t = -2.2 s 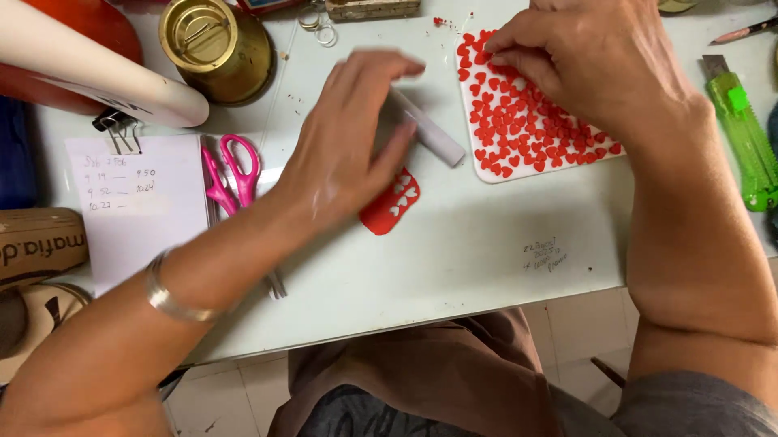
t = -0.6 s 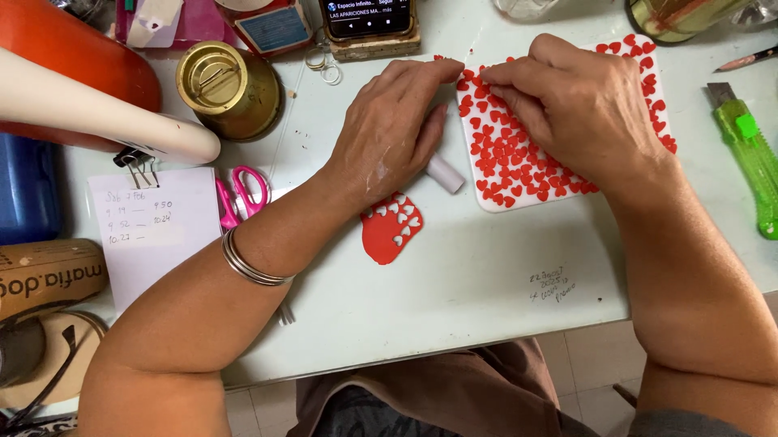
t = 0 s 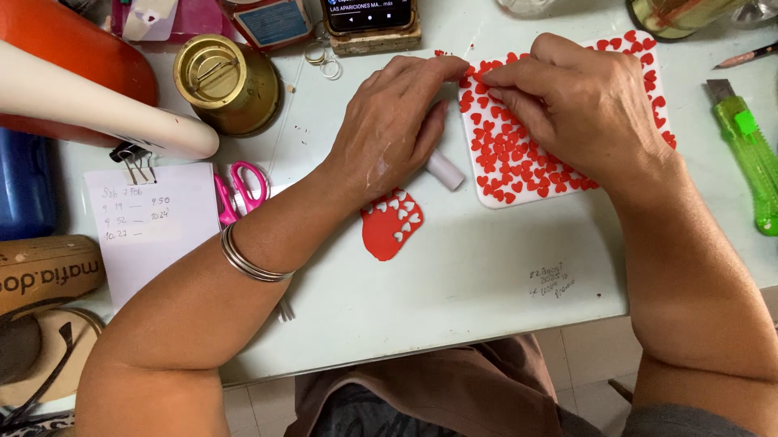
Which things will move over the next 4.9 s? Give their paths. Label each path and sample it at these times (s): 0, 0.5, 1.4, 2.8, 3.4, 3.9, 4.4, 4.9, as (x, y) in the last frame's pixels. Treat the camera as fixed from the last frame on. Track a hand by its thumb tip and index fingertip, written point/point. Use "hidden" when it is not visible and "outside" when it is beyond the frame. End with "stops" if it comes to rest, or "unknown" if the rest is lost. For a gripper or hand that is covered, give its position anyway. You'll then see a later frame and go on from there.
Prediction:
left hand: (436, 109)/(460, 73) (447, 108)/(465, 82) (448, 113)/(462, 88) (448, 120)/(461, 89) (471, 134)/(469, 114) (457, 128)/(463, 114) (458, 124)/(462, 114) (446, 131)/(479, 126)
right hand: (500, 84)/(489, 79) (496, 104)/(493, 100) (505, 118)/(505, 111) (497, 118)/(498, 110) (499, 120)/(500, 114) (495, 116)/(492, 112) (493, 124)/(496, 118) (509, 134)/(505, 132)

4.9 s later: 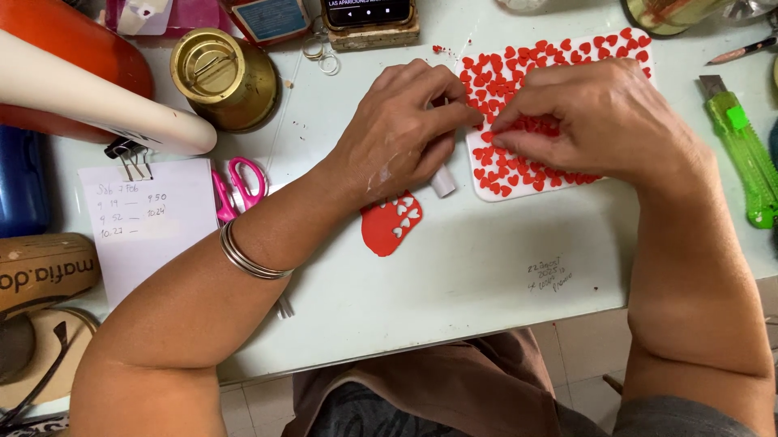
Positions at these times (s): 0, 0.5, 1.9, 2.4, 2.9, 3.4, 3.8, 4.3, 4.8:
left hand: (443, 128)/(475, 122) (443, 130)/(469, 126) (466, 138)/(466, 151) (469, 141)/(466, 151) (473, 147)/(477, 151) (469, 145)/(469, 152) (476, 149)/(485, 151) (468, 141)/(472, 149) (474, 141)/(467, 151)
right hand: (505, 130)/(502, 128) (491, 132)/(502, 126) (495, 155)/(494, 151) (486, 143)/(489, 139) (494, 147)/(498, 143) (501, 132)/(509, 135) (507, 135)/(506, 140) (505, 144)/(504, 144) (492, 171)/(487, 168)

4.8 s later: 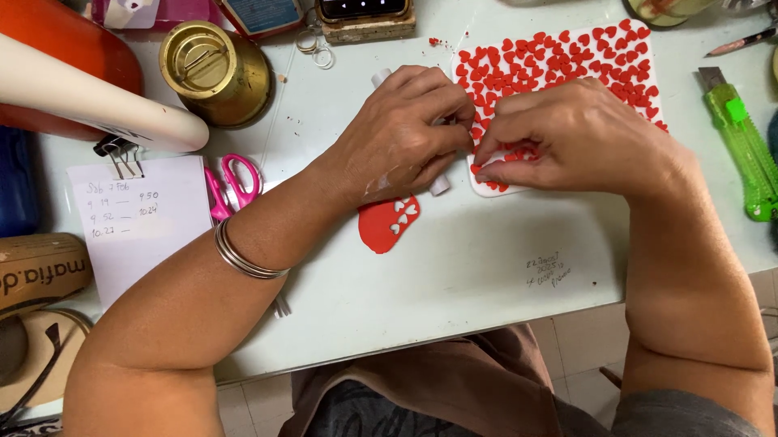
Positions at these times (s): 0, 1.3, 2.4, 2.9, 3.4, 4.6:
translucent white rolling pin: (438, 183) (438, 183) (438, 183) (438, 183) (388, 169) (344, 138)
small metal heart cutter: hidden hidden hidden hidden (497, 93) (363, 193)
left hand: (470, 136)/(464, 146) (451, 159)/(465, 158) (449, 143)/(470, 148) (445, 113)/(458, 119) (303, 180)/(331, 166) (317, 206)/(320, 196)
right hand: (489, 166)/(484, 163) (506, 160)/(513, 150) (510, 143)/(504, 143) (513, 105)/(532, 86) (488, 105)/(486, 88) (375, 189)/(360, 192)

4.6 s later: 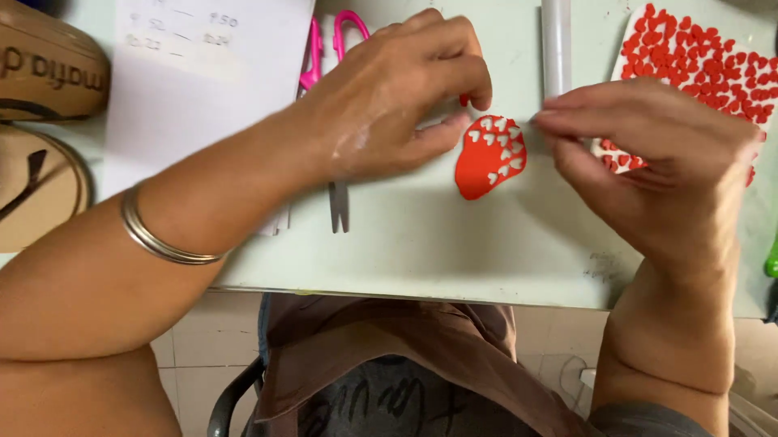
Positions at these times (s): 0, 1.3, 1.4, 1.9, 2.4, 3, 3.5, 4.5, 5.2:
red clay sheet with heart cutouts: (490, 155) (481, 157) (481, 157) (481, 156) (489, 155) (507, 171) (507, 171) (507, 171) (509, 162)
small metal heart cutter: (535, 121) (496, 148) (497, 148) (496, 148) (522, 131) (524, 127) (524, 120) (525, 104) (587, 55)
left hand: (459, 119)/(474, 107) (456, 168)/(464, 122) (457, 168)/(466, 123) (455, 165)/(464, 125) (467, 165)/(469, 123) (519, 146)/(521, 131) (519, 145)/(528, 131) (520, 113)/(525, 95) (494, 226)/(505, 139)
right hand: (547, 122)/(540, 118) (514, 150)/(511, 151) (517, 150)/(511, 155) (520, 151)/(509, 156) (529, 139)/(548, 110) (537, 128)/(537, 93) (529, 123)/(519, 101) (518, 130)/(539, 97) (592, 64)/(606, 43)

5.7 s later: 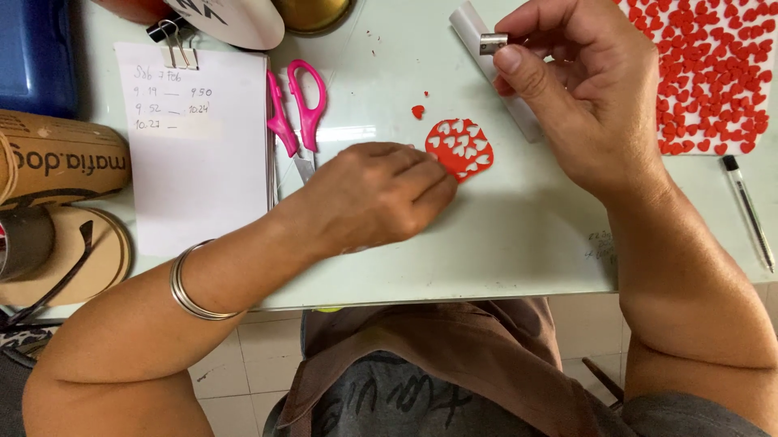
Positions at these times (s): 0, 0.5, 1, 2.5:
red clay sheet with heart cutouts: (459, 149) (472, 174) (457, 179) (431, 149)
small metal heart cutter: (494, 44) (508, 32) (481, 61) hidden
left hand: (433, 169)/(437, 182) (442, 191)/(418, 191) (413, 164)/(408, 176) (336, 305)/(377, 311)
right hand: (502, 49)/(510, 29) (513, 39)/(520, 24) (491, 66)/(491, 46) (525, 182)/(537, 156)

